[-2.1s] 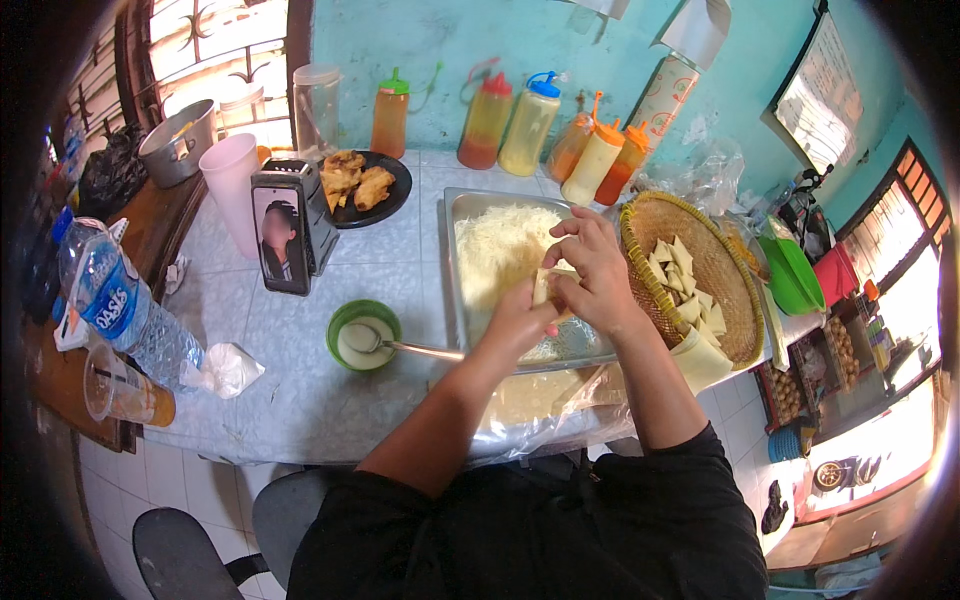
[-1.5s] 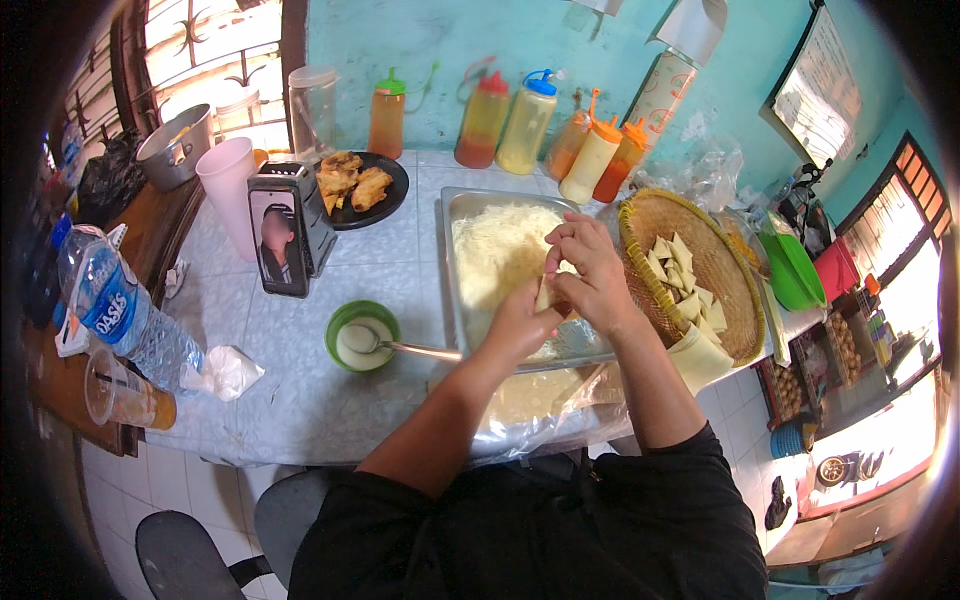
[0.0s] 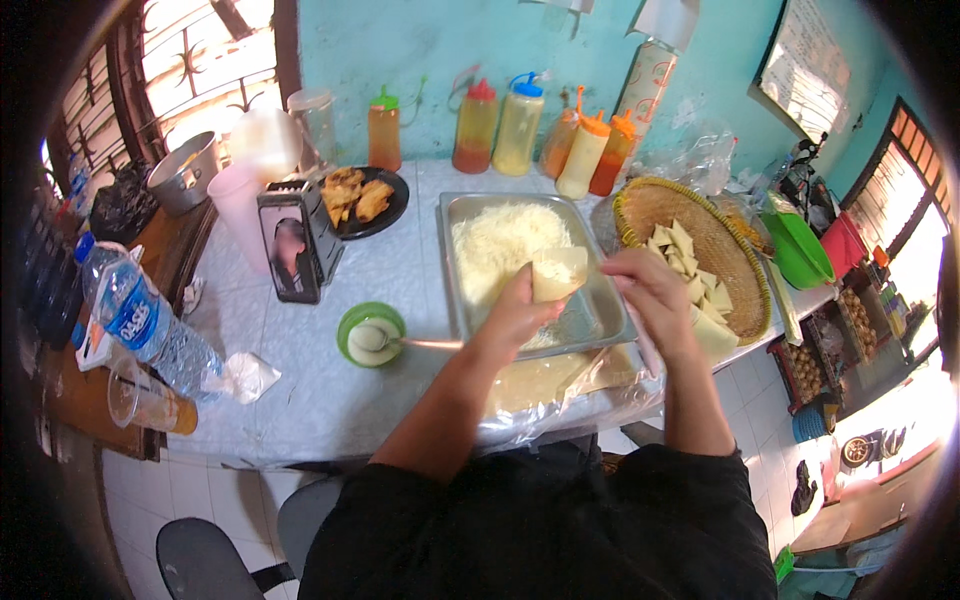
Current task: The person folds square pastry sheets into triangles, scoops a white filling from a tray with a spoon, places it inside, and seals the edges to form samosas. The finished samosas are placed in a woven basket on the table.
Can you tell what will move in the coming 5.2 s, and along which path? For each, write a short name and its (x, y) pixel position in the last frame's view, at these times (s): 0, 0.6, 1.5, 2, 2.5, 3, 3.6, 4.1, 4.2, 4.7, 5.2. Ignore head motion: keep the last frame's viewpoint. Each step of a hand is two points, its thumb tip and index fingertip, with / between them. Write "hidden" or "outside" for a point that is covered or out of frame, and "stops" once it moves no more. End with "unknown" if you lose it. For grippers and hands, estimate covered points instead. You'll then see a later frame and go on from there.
pale pastry wrapper folded into a samosa: (558, 274) (563, 301) (565, 293) (557, 289) (535, 262) (544, 262) (549, 278) (550, 278) (549, 277) (535, 264) (571, 283)
left hand: (565, 303)/(563, 271) (571, 293)/(574, 294) (577, 283)/(582, 286) (569, 281)/(574, 278) (538, 267)/(540, 257) (553, 289)/(543, 262) (561, 301)/(558, 275) (569, 279)/(569, 280) (568, 279)/(567, 278) (540, 266)/(540, 255) (570, 290)/(572, 271)
right hand: (618, 286)/(609, 269) (569, 267)/(552, 259) (565, 267)/(551, 252) (561, 263)/(550, 246) (575, 324)/(569, 320) (574, 335)/(567, 325) (576, 268)/(562, 257) (564, 270)/(554, 258) (561, 266)/(552, 256) (583, 311)/(569, 304) (594, 290)/(553, 255)

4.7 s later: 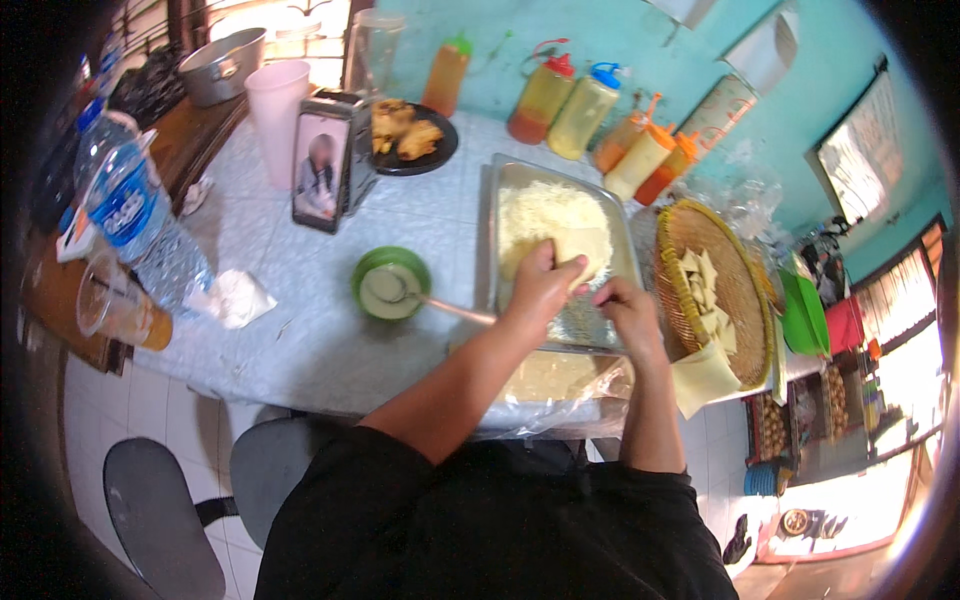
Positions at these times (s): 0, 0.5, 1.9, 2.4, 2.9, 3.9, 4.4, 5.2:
pale pastry wrapper folded into a samosa: (581, 252) (615, 283) (618, 297) (615, 304) (618, 304) (606, 304) (584, 308) (582, 290)
left hand: (586, 256)/(586, 245) (613, 289)/(616, 271) (602, 276)/(613, 277) (590, 270)/(609, 279) (587, 261)/(608, 280) (611, 293)/(617, 301) (584, 282)/(588, 287) (568, 262)/(580, 269)
right hand: (608, 312)/(597, 301) (639, 298)/(603, 249) (614, 298)/(619, 270) (601, 304)/(618, 272) (594, 327)/(592, 287) (611, 309)/(590, 304) (586, 317)/(574, 300) (587, 327)/(588, 294)

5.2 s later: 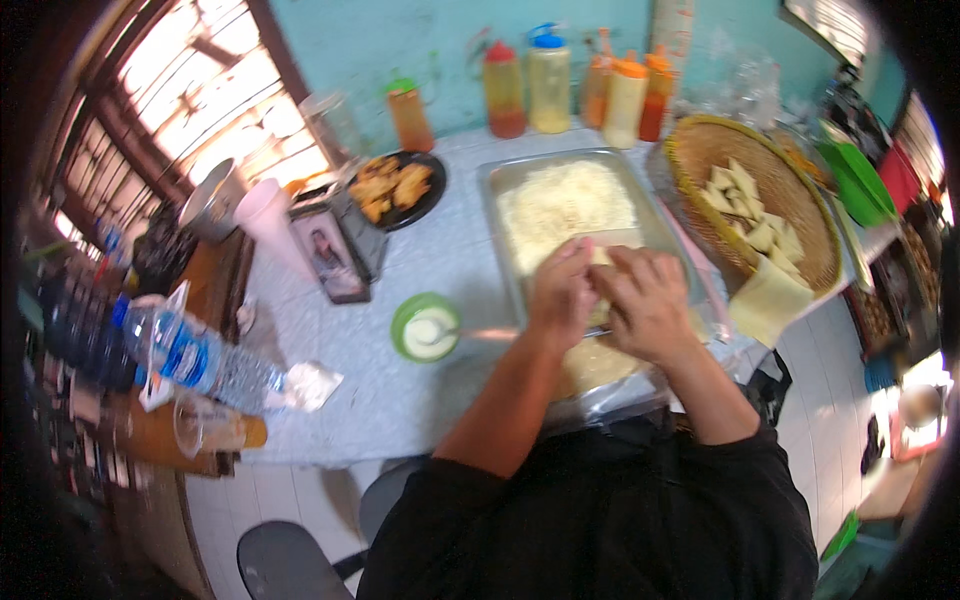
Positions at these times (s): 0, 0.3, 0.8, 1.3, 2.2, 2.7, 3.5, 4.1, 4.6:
pale pastry wrapper folded into a samosa: (603, 264) (608, 269) (626, 247) (611, 251) (633, 262) (629, 270) (651, 283) (655, 285) (666, 285)
left hand: (581, 242)/(599, 241) (582, 234)/(607, 241) (606, 251)/(618, 239) (617, 251)/(621, 241) (625, 271)/(633, 246) (626, 275)/(635, 255) (634, 286)/(629, 249) (650, 295)/(649, 267) (636, 276)/(657, 276)
right hand: (620, 300)/(605, 269) (622, 287)/(617, 256) (640, 253)/(637, 237) (630, 261)/(637, 220) (664, 265)/(628, 250) (633, 293)/(631, 256) (658, 304)/(642, 276) (658, 303)/(639, 287) (670, 305)/(667, 265)

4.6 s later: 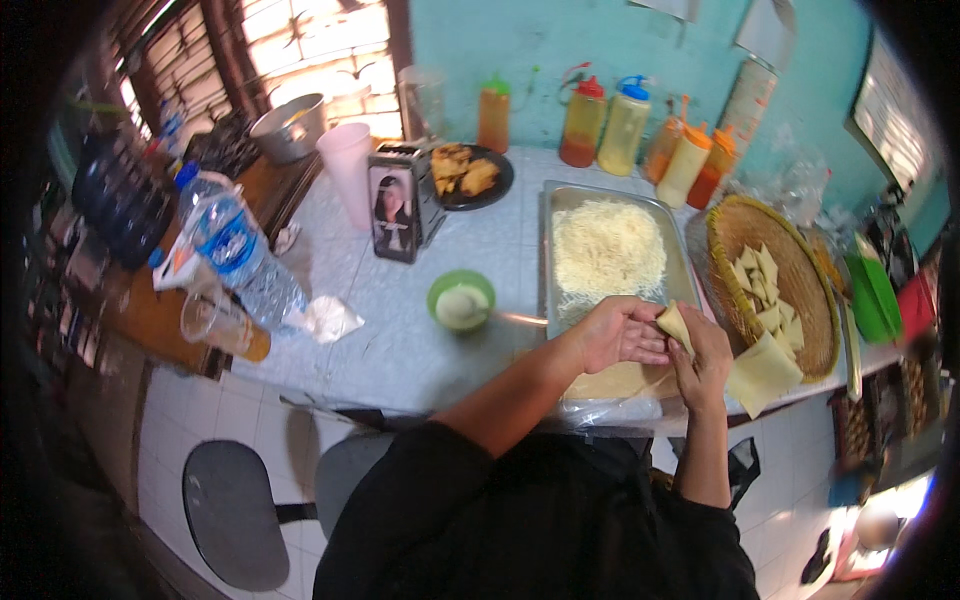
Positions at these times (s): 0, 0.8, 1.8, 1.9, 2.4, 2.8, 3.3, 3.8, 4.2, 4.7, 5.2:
pale pastry wrapper folded into a samosa: (675, 324) (656, 303) (456, 352) (451, 353) (394, 270) (439, 243) (436, 251) (432, 259) (432, 272) (435, 271) (436, 262)
metal spoon: (495, 313) (495, 313) (495, 313) (495, 313) (495, 313) (495, 311) (479, 326) (517, 297) (513, 274) (515, 265) (507, 278)
left hand: (652, 309)/(669, 316) (660, 313)/(665, 296) (471, 354)/(495, 336) (468, 355)/(490, 337) (396, 285)/(407, 238) (429, 270)/(448, 222) (432, 278)/(448, 233) (423, 278)/(447, 235) (414, 296)/(454, 243) (412, 297)/(455, 248) (419, 282)/(452, 244)
right hand: (674, 342)/(681, 306) (706, 311)/(717, 284) (471, 414)/(463, 336) (465, 413)/(458, 336) (510, 364)/(500, 349) (516, 318)/(504, 308) (499, 359)/(487, 338) (568, 318)/(545, 309) (564, 304)/(542, 292) (564, 295)/(544, 284) (529, 315)/(513, 299)

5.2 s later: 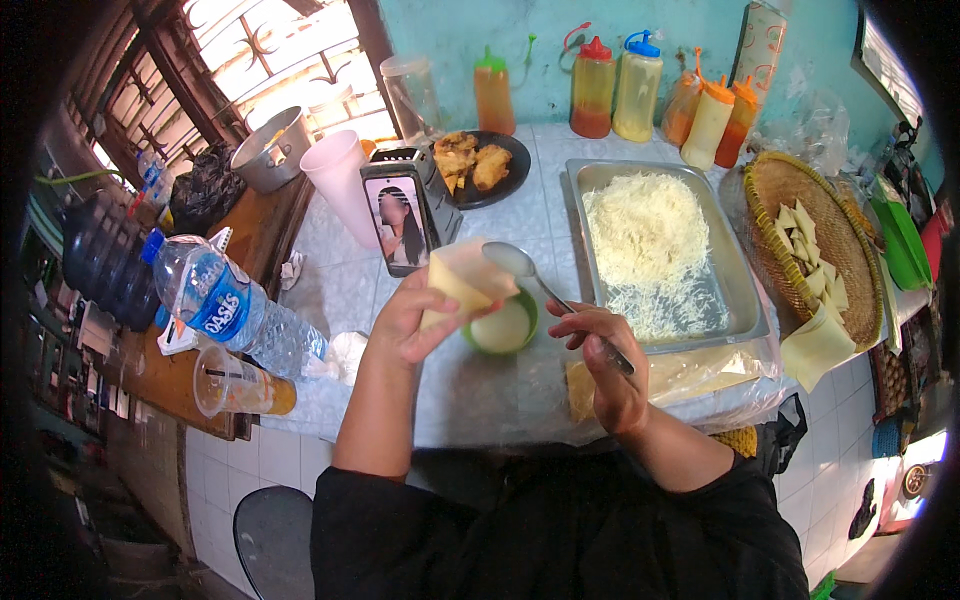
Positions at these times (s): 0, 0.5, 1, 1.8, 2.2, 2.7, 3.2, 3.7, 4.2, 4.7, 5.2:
pale pastry wrapper folded into a samosa: (466, 280) (467, 286) (464, 280) (459, 275) (479, 295) (462, 279) (440, 268) (699, 454) (802, 516) (814, 455) (772, 443)
metal spoon: (561, 303) (573, 296) (578, 297) (576, 301) (572, 281) (574, 307) (546, 364) (538, 357) stops
left hand: (451, 309)/(480, 254) (450, 318)/(486, 255) (446, 307)/(477, 248) (448, 306)/(473, 243) (466, 328)/(498, 266) (457, 309)/(479, 245) (444, 304)/(459, 239) (728, 522)/(797, 444) (821, 534)/(881, 469) (838, 484)/(866, 425) (795, 453)/(807, 397)
right hand: (588, 337)/(565, 317) (621, 317)/(599, 304) (618, 330)/(598, 312) (627, 322)/(605, 310) (611, 304)/(591, 290) (606, 325)/(588, 312) (574, 388)/(577, 332) (761, 507)/(769, 409) (818, 507)/(840, 508) (810, 491)/(831, 463) (781, 464)/(804, 419)

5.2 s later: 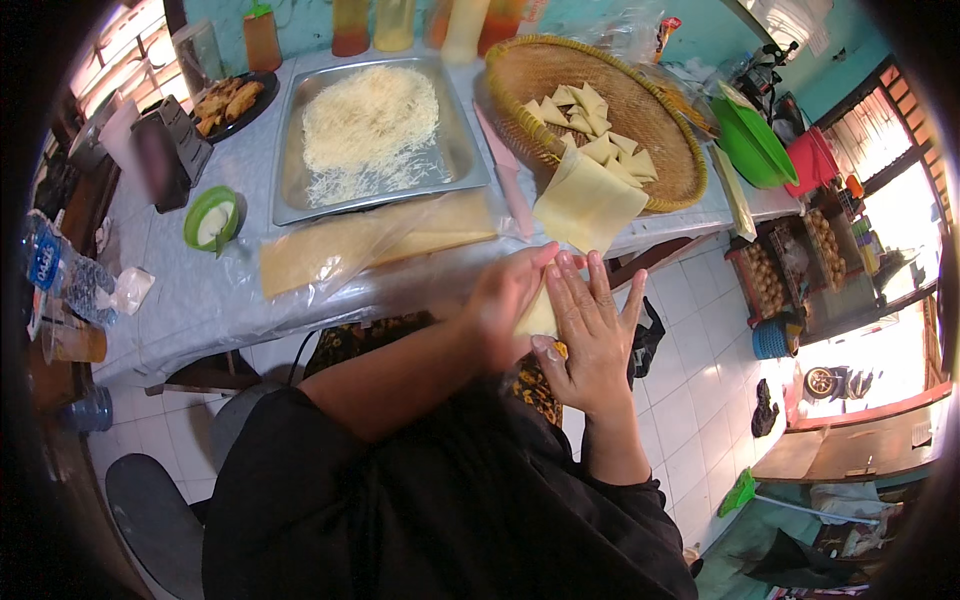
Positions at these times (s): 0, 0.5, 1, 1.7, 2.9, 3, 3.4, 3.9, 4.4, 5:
pale pastry wrapper folded into a samosa: (540, 315) (573, 292) (584, 298) (579, 301) (539, 284) (540, 282) (572, 281) (649, 113) stops
left hand: (553, 315)/(560, 247) (545, 274)/(572, 281) (561, 306)/(574, 286) (561, 313)/(562, 292) (533, 289)/(546, 271) (531, 289)/(545, 271) (517, 277)/(537, 295) (396, 204)/(445, 191) (352, 210)/(411, 172) (316, 197)/(394, 172)
right hand: (539, 333)/(553, 270) (571, 307)/(569, 269) (618, 365)/(594, 264) (564, 324)/(600, 277) (541, 318)/(558, 278) (544, 320)/(560, 277) (571, 297)/(591, 246) (704, 209)/(723, 207) (537, 444)/(521, 453) (603, 226)/(613, 217)

